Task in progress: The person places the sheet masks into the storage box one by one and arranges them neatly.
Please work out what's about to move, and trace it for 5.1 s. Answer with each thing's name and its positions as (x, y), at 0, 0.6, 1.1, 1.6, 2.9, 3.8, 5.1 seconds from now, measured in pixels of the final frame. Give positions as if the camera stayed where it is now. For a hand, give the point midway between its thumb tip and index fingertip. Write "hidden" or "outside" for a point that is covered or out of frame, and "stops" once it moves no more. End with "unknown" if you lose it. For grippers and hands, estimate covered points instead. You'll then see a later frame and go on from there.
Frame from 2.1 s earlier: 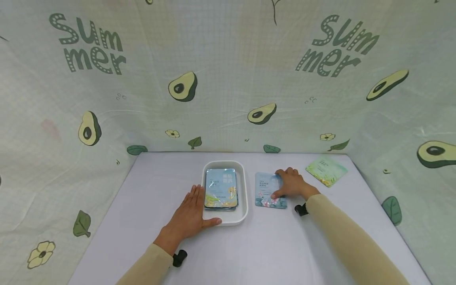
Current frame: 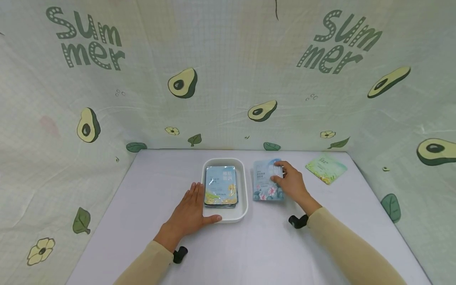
blue sheet mask packet with pink flowers: (268, 180) (261, 167) (235, 176) (221, 184) stops
green sheet mask packet: (326, 168) (326, 168) (326, 168) (326, 168) (326, 168) (326, 168) (283, 179)
right hand: (276, 172) (269, 158) (242, 166) (227, 173) (232, 170) (305, 170) (276, 199)

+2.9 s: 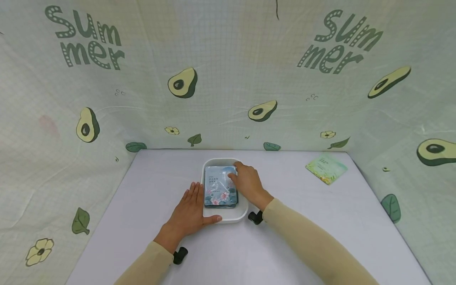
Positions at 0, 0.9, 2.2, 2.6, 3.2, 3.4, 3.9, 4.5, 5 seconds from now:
green sheet mask packet: (326, 168) (326, 168) (284, 179) (273, 188) (272, 190) (271, 189) (267, 190) (265, 188) (267, 178)
right hand: (232, 170) (305, 170) (276, 199) (271, 200) (281, 186) (279, 185) (273, 183) (273, 180) (278, 168)

